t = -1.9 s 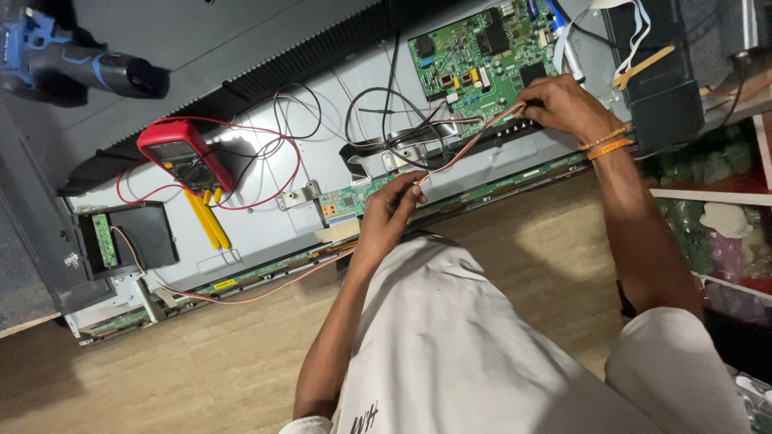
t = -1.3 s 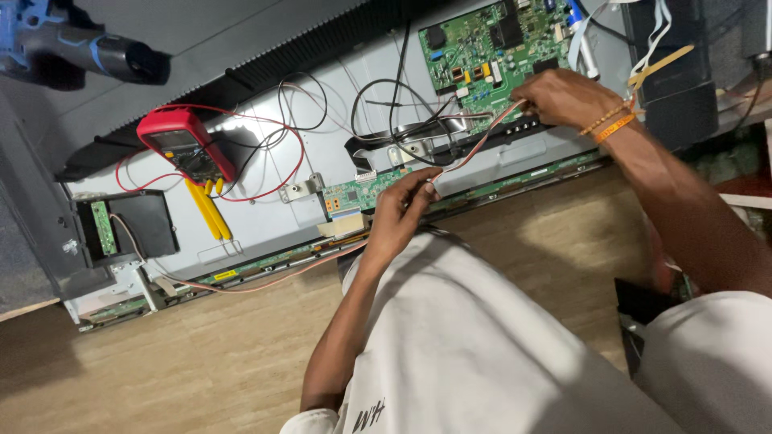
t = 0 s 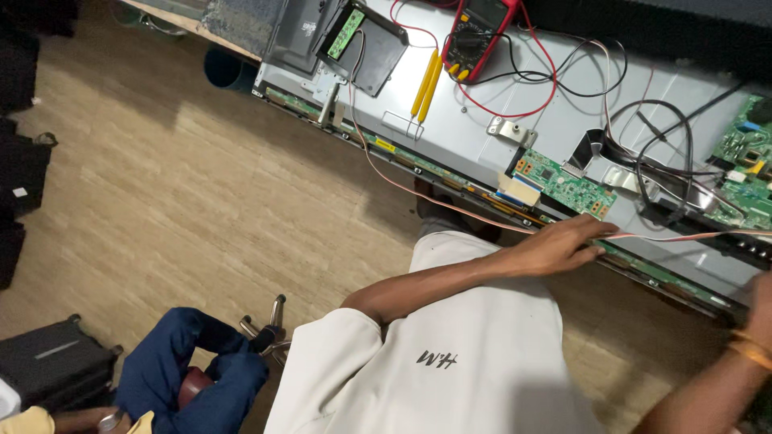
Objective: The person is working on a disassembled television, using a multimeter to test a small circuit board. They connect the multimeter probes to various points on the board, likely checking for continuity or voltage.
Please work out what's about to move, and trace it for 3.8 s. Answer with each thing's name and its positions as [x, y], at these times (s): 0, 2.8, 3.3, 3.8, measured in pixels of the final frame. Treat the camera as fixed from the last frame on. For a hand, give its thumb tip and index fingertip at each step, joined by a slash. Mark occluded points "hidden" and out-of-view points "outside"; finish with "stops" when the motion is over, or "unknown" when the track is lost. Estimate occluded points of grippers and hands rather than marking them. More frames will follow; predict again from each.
long red and white cable: [502, 225] [457, 247] stops
left hand: [601, 252]/[616, 227] outside outside [569, 360]/[566, 348]

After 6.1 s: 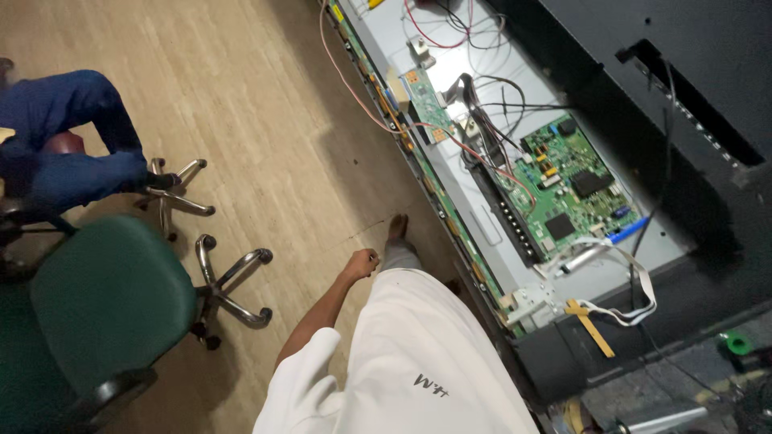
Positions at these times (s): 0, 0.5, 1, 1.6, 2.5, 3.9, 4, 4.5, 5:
long red and white cable: [368, 113] [368, 113] [368, 113] [353, 66] [315, 33] [318, 38] [318, 39] [316, 40] [320, 49]
left hand: [381, 256]/[379, 256] [359, 200]/[361, 197] [316, 138]/[317, 140] outside outside outside outside outside outside

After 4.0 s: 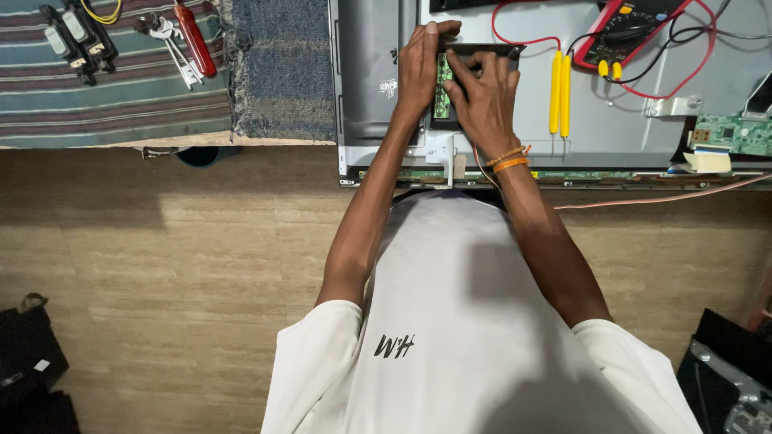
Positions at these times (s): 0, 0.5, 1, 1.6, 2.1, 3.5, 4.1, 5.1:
left hand: [427, 25]/[455, 27] [430, 24]/[456, 26] [436, 26]/[451, 20] [444, 25]/[450, 28] [437, 20]/[447, 26] [437, 19]/[448, 23] [441, 20]/[449, 24] [442, 25]/[448, 26]
right hand: [445, 84]/[449, 55] [447, 90]/[449, 60] [468, 89]/[468, 68] [467, 87]/[466, 70] [460, 78]/[467, 74] [476, 78]/[473, 66] [457, 76]/[463, 73] [459, 78]/[462, 72]

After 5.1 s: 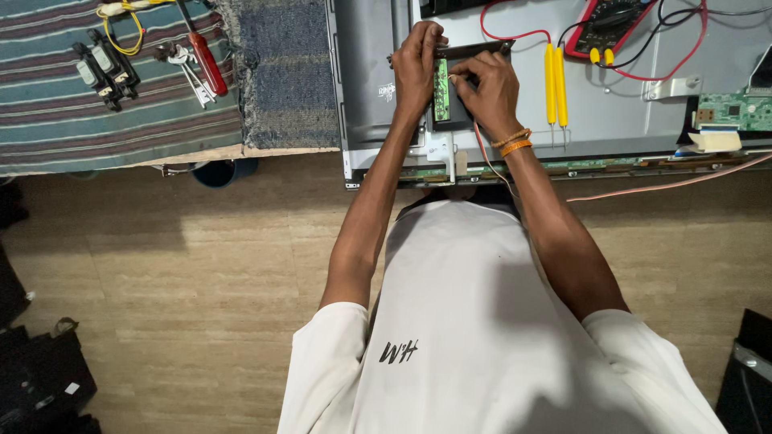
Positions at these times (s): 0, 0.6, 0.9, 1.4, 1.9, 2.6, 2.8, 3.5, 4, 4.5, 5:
left hand: [433, 28]/[439, 29] [433, 28]/[439, 29] [433, 28]/[440, 30] [433, 29]/[441, 30] [434, 30]/[441, 30] [435, 28]/[441, 29] [435, 30]/[439, 30] [434, 29]/[440, 31] [435, 28]/[441, 29] [437, 27]/[441, 28] [418, 30]/[421, 21]
right hand: [454, 78]/[456, 72] [458, 87]/[443, 78] [460, 89]/[444, 82] [459, 84]/[444, 68] [458, 86]/[446, 66] [453, 80]/[460, 80] [462, 80]/[465, 80] [458, 75]/[463, 76] [456, 75]/[459, 69] stops

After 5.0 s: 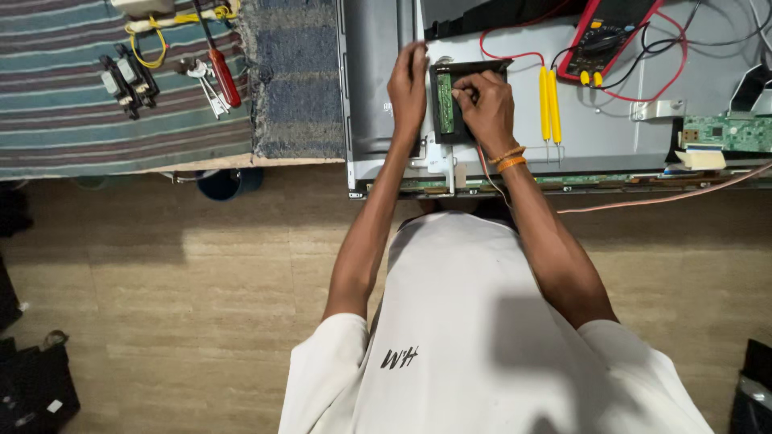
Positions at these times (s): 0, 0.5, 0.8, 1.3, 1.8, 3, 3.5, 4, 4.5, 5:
black plastic bracket with small green circuit board: [468, 101] [476, 98] [481, 109] [482, 121] [479, 121] [480, 131] [479, 131] [480, 134] [481, 137] [486, 139]
left hand: [422, 55]/[425, 47] [443, 99]/[449, 81] [457, 115]/[437, 62] [462, 110]/[449, 82] [463, 109]/[446, 82] [413, 104]/[436, 92] [410, 103]/[436, 95] [415, 104]/[439, 98] [418, 106]/[443, 101] [426, 104]/[447, 94]
right hand: [455, 94]/[459, 88] [459, 98]/[468, 85] [467, 108]/[472, 100] [464, 121]/[468, 113] [463, 120]/[468, 113] [458, 128]/[462, 116] [457, 128]/[461, 115] [467, 137]/[446, 115] [468, 140]/[449, 121] [472, 134]/[468, 121]

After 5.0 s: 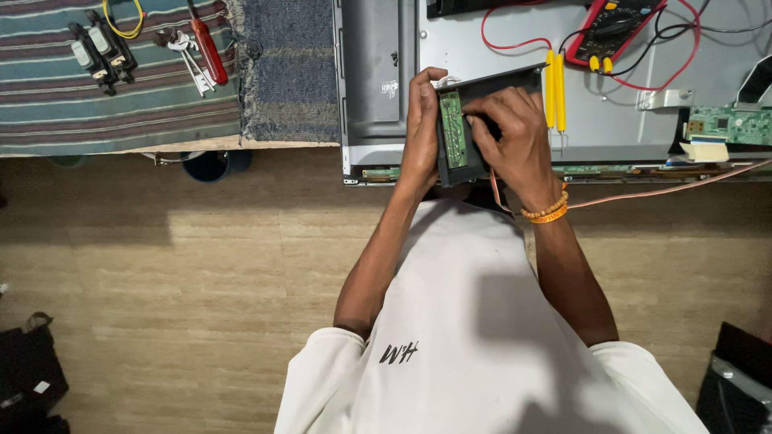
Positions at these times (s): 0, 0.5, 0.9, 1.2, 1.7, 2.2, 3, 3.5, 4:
black plastic bracket with small green circuit board: [486, 124] [460, 123] [468, 126] [473, 129] [470, 126] [476, 130] [479, 131] stops
yellow multimeter probe with red lead: [550, 89] [549, 89] [550, 89] [542, 91] [558, 88] [524, 96] [527, 102] [519, 113] [504, 132]
left hand: [425, 86]/[446, 75] [393, 96]/[410, 86] [406, 94]/[423, 87] [413, 94]/[433, 89] [407, 93]/[426, 88] [416, 97]/[436, 90] [420, 97]/[440, 91] stops
right hand: [472, 119]/[469, 105] [536, 113]/[548, 96] [536, 111]/[557, 92] [539, 104]/[555, 99] [546, 95]/[544, 84] [498, 96]/[515, 89] [501, 97]/[517, 95] [491, 109]/[500, 103] [478, 125]/[485, 122]

